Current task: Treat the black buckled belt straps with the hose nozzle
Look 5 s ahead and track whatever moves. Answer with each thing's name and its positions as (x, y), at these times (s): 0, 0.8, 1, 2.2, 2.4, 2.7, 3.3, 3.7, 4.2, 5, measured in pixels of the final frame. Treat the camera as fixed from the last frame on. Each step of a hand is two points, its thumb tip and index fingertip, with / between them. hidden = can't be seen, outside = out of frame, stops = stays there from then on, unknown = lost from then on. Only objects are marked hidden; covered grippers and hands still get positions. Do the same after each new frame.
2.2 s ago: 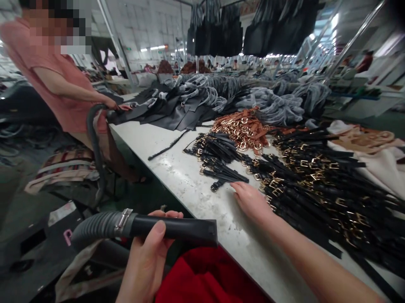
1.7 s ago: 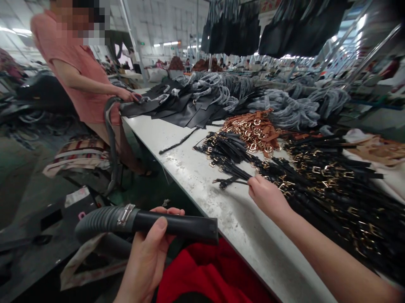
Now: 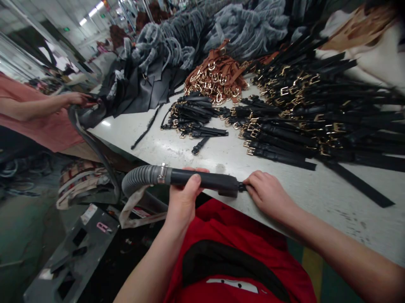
black hose nozzle with grey ribbed hose: (202, 180) (186, 180) (161, 197) (167, 197) (193, 182) (191, 181) (184, 191) (157, 196) (165, 204) (207, 196)
black strap with gold buckle: (244, 186) (242, 186) (240, 184) (237, 185) (240, 182) (239, 182) (236, 185) (241, 183) (243, 192) (246, 192)
left hand: (194, 176)/(188, 172) (182, 173)/(180, 172) (148, 192)/(148, 187) (160, 191)/(158, 186) (189, 178)/(185, 176) (194, 174)/(186, 170) (172, 187)/(171, 183) (143, 193)/(145, 189) (150, 202)/(152, 195) (206, 192)/(195, 186)
right hand: (247, 185)/(244, 185) (249, 185)/(242, 184) (249, 183)/(242, 180) (235, 185)/(230, 178) (241, 184)/(238, 182) (240, 183)/(237, 178) (240, 183)/(237, 181) (239, 183)/(243, 182) (250, 195)/(247, 190) (248, 188)/(246, 189)

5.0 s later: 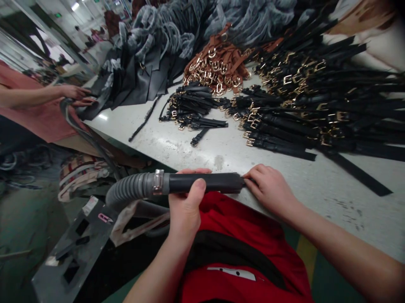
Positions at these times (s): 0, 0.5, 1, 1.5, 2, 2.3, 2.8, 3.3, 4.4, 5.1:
black hose nozzle with grey ribbed hose: (206, 183) (191, 180) (178, 185) (167, 187) (151, 186) (144, 184) (137, 192) (195, 163) (183, 168) (169, 176)
black strap with gold buckle: (245, 182) (242, 180) (240, 180) (245, 182) (272, 138) hidden hidden hidden hidden hidden
black strap with gold buckle: (199, 137) (199, 137) (199, 137) (199, 137) (199, 137) (198, 140) (223, 163) (239, 170) (233, 170) (232, 170)
left hand: (205, 178)/(194, 173) (183, 176)/(178, 173) (167, 182)/(167, 179) (151, 181)/(153, 180) (135, 182)/(141, 179) (126, 181)/(132, 179) (119, 190)/(127, 186) (184, 158)/(182, 157) (171, 163)/(169, 162) (150, 172)/(155, 171)
right hand: (247, 178)/(245, 179) (246, 178)/(245, 180) (247, 179)/(245, 179) (247, 182)/(247, 181) (271, 134)/(271, 129) (207, 140)/(200, 136) (220, 166)/(219, 160) (236, 168)/(236, 171) (232, 172)/(230, 169) (233, 172)/(233, 170)

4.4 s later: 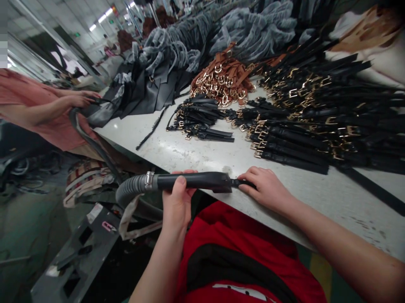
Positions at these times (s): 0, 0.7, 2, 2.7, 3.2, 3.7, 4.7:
black hose nozzle with grey ribbed hose: (193, 181) (179, 189) (179, 191) (197, 188) (205, 187) (194, 194) (160, 197)
black strap with gold buckle: (240, 183) (239, 182) (244, 191) (243, 192) (247, 191) (244, 191) (285, 124)
left hand: (182, 177)/(179, 174) (161, 184)/(164, 183) (173, 187)/(172, 182) (203, 184)/(195, 177) (193, 181)/(190, 178) (184, 190)/(182, 185) (147, 190)/(151, 187)
right hand: (240, 185)/(237, 181) (241, 185)/(241, 183) (244, 195)/(242, 189) (246, 195)/(244, 192) (245, 194)/(244, 191) (246, 195)/(245, 191) (287, 124)/(285, 121)

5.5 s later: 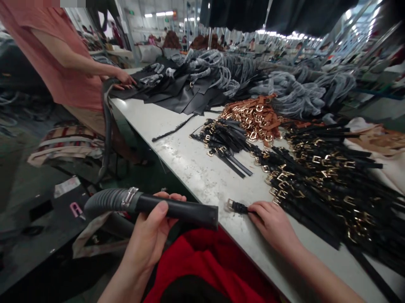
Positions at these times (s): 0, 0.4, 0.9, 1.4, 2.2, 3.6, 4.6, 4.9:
black hose nozzle with grey ribbed hose: (177, 210) (238, 203) (225, 202) (204, 206) (239, 207) (196, 226) (251, 228) (274, 234)
black strap with gold buckle: (246, 210) (272, 230) (268, 230) (267, 228) (280, 233) (287, 257) (296, 252) (306, 254)
left hand: (165, 200)/(164, 195) (230, 193)/(220, 189) (227, 193)/(216, 187) (200, 199)/(192, 191) (237, 199)/(224, 192) (187, 217)/(182, 208) (252, 222)/(235, 211) (274, 229)/(255, 216)
right hand: (249, 211)/(247, 210) (254, 222)/(249, 221) (253, 220)/(249, 221) (252, 222)/(246, 213) (254, 229)/(248, 213) (272, 247)/(268, 240) (269, 239)/(263, 234) (271, 241)/(262, 233)

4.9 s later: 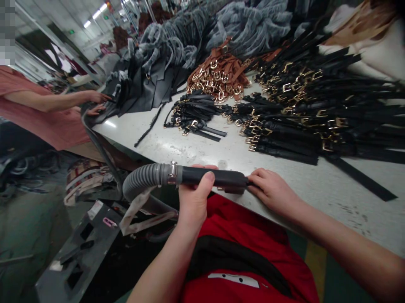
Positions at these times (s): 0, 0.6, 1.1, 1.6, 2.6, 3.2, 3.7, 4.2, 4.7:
black hose nozzle with grey ribbed hose: (213, 178) (216, 176) (204, 176) (216, 179) (191, 187) (186, 192) (218, 174) (201, 180) (186, 190)
left hand: (205, 174)/(199, 171) (207, 169)/(201, 168) (205, 169)/(198, 167) (210, 174)/(200, 171) (184, 182)/(179, 179) (180, 188)/(175, 182) (211, 168)/(206, 167) (197, 174)/(193, 171) (177, 185)/(175, 181)

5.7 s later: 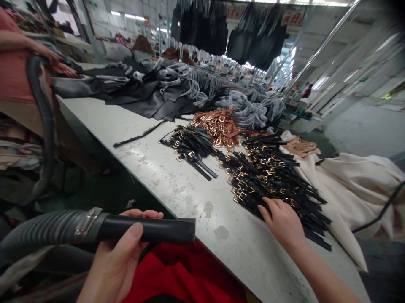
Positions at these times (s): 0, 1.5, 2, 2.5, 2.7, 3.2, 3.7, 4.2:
black hose nozzle with grey ribbed hose: (147, 230) (199, 204) (223, 207) (175, 213) (175, 227) (199, 225) (201, 227) (225, 230)
black strap with gold buckle: (198, 168) (220, 222) (227, 220) (221, 220) (223, 229) (224, 235) (223, 235) (228, 233)
left hand: (143, 219)/(140, 215) (208, 196)/(197, 194) (221, 199)/(210, 195) (167, 206)/(161, 200) (169, 217)/(163, 209) (195, 221)/(185, 214) (202, 217)/(190, 211) (226, 222)/(212, 215)
right hand: (259, 206)/(260, 199) (227, 223)/(224, 221) (229, 222)/(225, 217) (228, 224)/(227, 222) (229, 231)/(229, 231) (233, 236)/(228, 235) stops

